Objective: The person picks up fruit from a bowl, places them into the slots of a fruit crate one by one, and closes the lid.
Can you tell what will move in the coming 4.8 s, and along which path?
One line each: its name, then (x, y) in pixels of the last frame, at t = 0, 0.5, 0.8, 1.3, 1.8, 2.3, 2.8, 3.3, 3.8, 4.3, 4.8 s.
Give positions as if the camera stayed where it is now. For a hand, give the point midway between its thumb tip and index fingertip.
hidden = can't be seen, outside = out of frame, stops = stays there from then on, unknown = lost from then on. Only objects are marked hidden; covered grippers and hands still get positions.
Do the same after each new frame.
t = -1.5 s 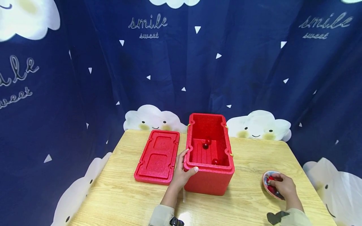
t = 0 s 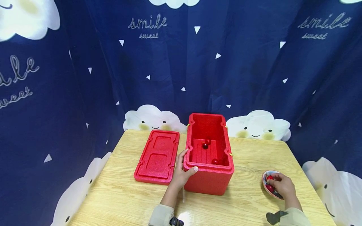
bright red cherry: (270, 178) (272, 177) (275, 174) (273, 166) (265, 160) (259, 151) (248, 145) (239, 140) (230, 137) (223, 134) (218, 134)
right hand: (272, 178) (275, 176) (276, 172) (274, 165) (267, 158) (261, 149) (250, 143) (240, 139) (232, 136) (224, 134) (219, 133)

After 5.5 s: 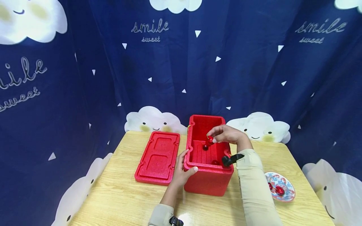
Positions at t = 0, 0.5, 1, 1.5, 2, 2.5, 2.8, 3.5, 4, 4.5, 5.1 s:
bright red cherry: (210, 140) (204, 144) hidden hidden hidden hidden hidden hidden hidden hidden hidden
dark red cherry: (270, 186) (270, 186) (270, 186) (270, 186) (270, 186) (270, 186) (270, 186) (270, 186) (268, 183) (269, 182) (263, 169)
right hand: (212, 139) (206, 144) (208, 142) (228, 145) (242, 152) (255, 164) (263, 171) (272, 184) (269, 184) (271, 182) (265, 169)

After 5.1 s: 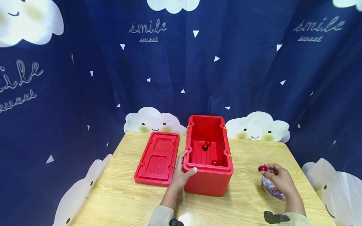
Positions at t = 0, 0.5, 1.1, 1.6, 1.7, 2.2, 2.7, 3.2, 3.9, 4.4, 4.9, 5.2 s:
dark red cherry: (262, 169) (253, 158) (242, 145) (230, 139) (228, 138) (218, 141) (211, 145) hidden hidden hidden hidden hidden
right hand: (265, 169) (254, 157) (244, 145) (232, 140) (231, 139) (221, 141) (212, 145) (216, 144) (242, 152) (258, 161) (273, 174) (279, 180)

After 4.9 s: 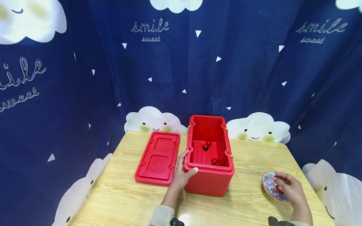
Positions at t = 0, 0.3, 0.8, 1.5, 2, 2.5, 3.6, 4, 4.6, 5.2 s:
bright red cherry: (281, 189) (281, 189) (276, 187) (268, 182) (270, 182) (270, 172) (250, 148) (238, 143) (225, 139) (213, 142)
right hand: (274, 175) (280, 180) (277, 181) (269, 181) (270, 179) (269, 169) (250, 146) (238, 141) (226, 138) (214, 142)

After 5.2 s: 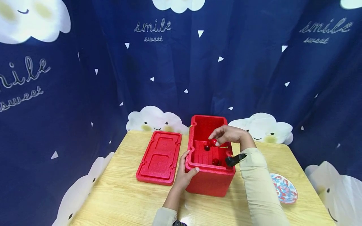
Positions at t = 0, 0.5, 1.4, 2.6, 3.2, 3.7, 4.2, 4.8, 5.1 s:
bright red cherry: (214, 143) (211, 144) (198, 151) stops
left hand: (195, 159) (196, 159) (181, 168) (149, 170) (144, 166) (144, 162) (143, 161) (136, 158) (133, 159)
right hand: (215, 142) (212, 145) (213, 146) (172, 157) (171, 162) (174, 167) (172, 168) (170, 165) (172, 164)

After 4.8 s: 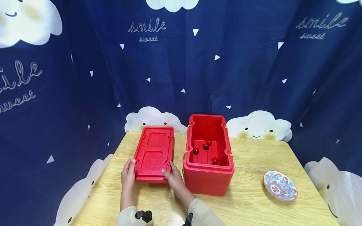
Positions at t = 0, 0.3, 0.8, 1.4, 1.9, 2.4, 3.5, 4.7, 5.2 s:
red foam crate lid: (154, 153) (152, 153) (150, 153) (157, 147) (170, 141) (188, 136) (206, 116) (211, 112) (212, 113)
left hand: (134, 159) (131, 160) (128, 163) (134, 159) (148, 152) (167, 147) (187, 132) (186, 127) (184, 123)
right hand: (169, 165) (170, 165) (170, 168) (181, 163) (192, 160) (212, 153) (229, 139) (238, 130) (240, 127)

